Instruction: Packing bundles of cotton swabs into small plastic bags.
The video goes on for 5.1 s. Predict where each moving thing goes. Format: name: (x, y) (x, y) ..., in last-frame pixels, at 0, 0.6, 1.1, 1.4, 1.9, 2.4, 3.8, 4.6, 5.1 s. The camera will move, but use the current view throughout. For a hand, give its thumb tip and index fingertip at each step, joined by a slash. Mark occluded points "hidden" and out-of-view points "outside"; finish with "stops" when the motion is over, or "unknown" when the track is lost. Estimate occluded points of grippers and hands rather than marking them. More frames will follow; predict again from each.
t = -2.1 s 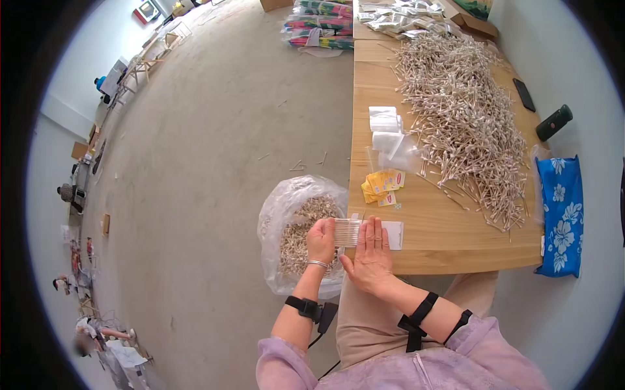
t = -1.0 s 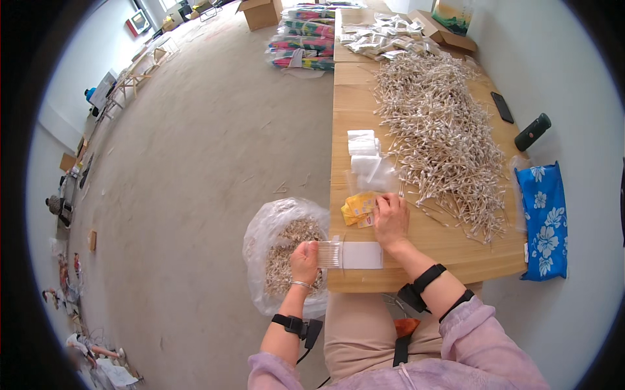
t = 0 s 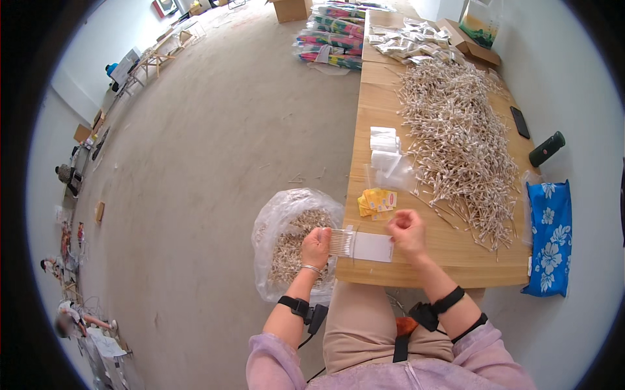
yellow label card: (392, 226) (355, 243) (355, 242) (345, 243) (343, 244) stops
right hand: (387, 222)/(394, 215) (357, 240)/(363, 236) (358, 237)/(362, 235) (350, 239)/(353, 237) (352, 250)/(355, 242) (353, 266)/(350, 250) (351, 271)/(353, 252) (349, 269)/(349, 249) (348, 272)/(348, 249)

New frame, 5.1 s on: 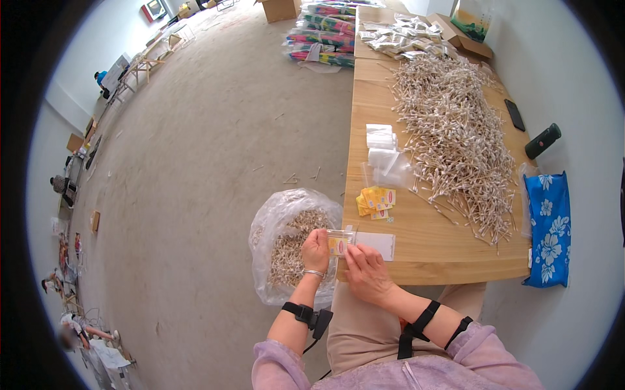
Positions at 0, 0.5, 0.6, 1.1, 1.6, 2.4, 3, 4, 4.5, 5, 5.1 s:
left hand: (323, 229)/(326, 235) (322, 229)/(325, 236) (322, 229)/(326, 236) (322, 228)/(325, 236) (319, 229)/(325, 234) (312, 232)/(322, 234) (318, 228)/(327, 231) (312, 237)/(318, 234) (312, 230)/(310, 230) (401, 248)/(410, 229) (409, 242)/(418, 221)
right hand: (349, 272)/(348, 249) (352, 272)/(350, 251) (352, 272)/(350, 251) (352, 273)/(351, 255) (349, 271)/(348, 250) (347, 272)/(346, 250) (337, 264)/(354, 232) (331, 276)/(352, 240) (351, 251)/(368, 222) (414, 238)/(414, 229) (417, 242)/(417, 233)

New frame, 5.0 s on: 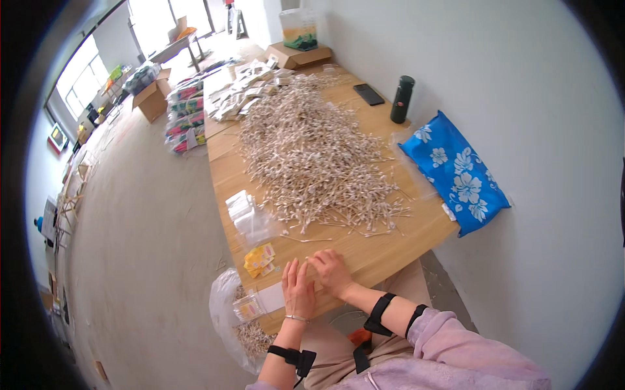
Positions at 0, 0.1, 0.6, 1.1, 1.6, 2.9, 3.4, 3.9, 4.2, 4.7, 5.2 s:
left hand: (309, 283)/(303, 264) (312, 274)/(307, 255) (318, 270)/(318, 265) (321, 270)/(321, 267) (326, 272)/(325, 267) (326, 267)/(324, 265) (319, 269)/(318, 267) (308, 286)/(307, 285) (306, 284)/(305, 282) (303, 283)/(301, 279) (288, 259)/(284, 254)
right hand: (315, 268)/(311, 261) (320, 270)/(315, 263) (356, 239)/(355, 227) (333, 218)/(325, 208) (300, 199)/(296, 197) (338, 247)/(334, 239) (335, 244)/(338, 238) (320, 254)/(320, 250) (321, 248)/(318, 245) (316, 251)/(318, 248) (306, 270)/(308, 272)

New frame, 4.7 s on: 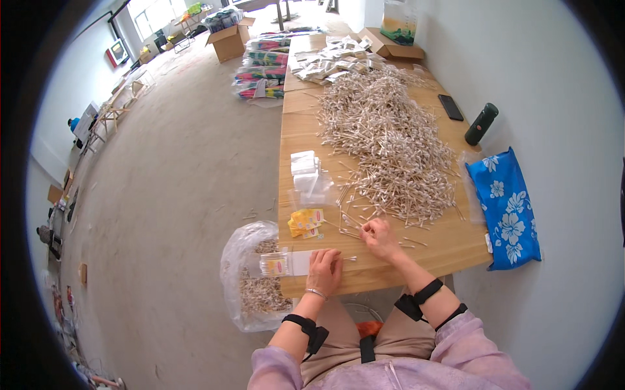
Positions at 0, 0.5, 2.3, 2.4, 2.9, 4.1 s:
left hand: (338, 259)/(338, 254) (336, 231)/(334, 225) (342, 259)/(339, 249) (347, 253)/(343, 244) (263, 279)/(259, 281) (346, 252)/(342, 228)
right hand: (362, 234)/(364, 231) (348, 248)/(348, 250) (380, 223)/(380, 220) (381, 227)/(383, 224) (366, 279)/(368, 276) (403, 246)/(406, 240)

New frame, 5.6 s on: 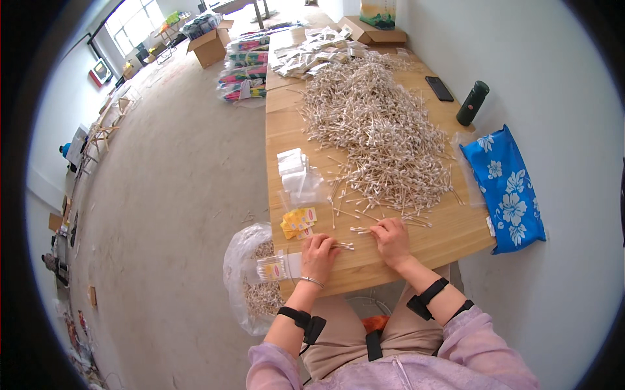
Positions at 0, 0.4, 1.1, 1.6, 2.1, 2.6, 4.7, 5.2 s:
left hand: (338, 251)/(334, 242) (340, 255)/(333, 240) (341, 257)/(333, 234) (342, 258)/(337, 242) (344, 254)/(329, 228) (344, 240)/(334, 224) (310, 245)/(308, 231) (310, 246)/(308, 233)
right hand: (374, 234)/(371, 232) (340, 232)/(344, 226) (346, 234)/(343, 232) (343, 191)/(342, 190) (354, 225)/(351, 219) (360, 222)/(355, 216) unknown

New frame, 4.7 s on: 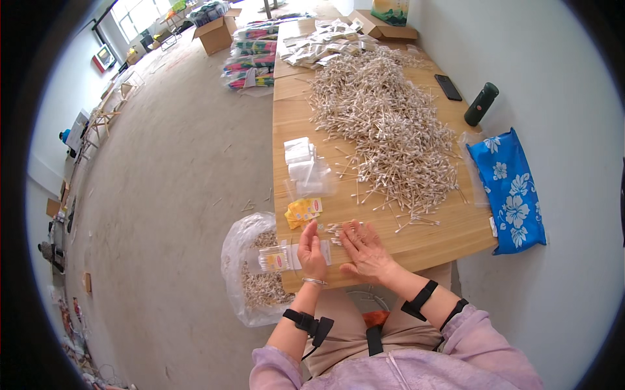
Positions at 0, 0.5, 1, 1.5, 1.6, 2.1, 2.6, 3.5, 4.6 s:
bundle of cotton swabs: hidden (343, 233) (342, 236) (343, 240) (339, 241) (338, 242) (336, 242) stops

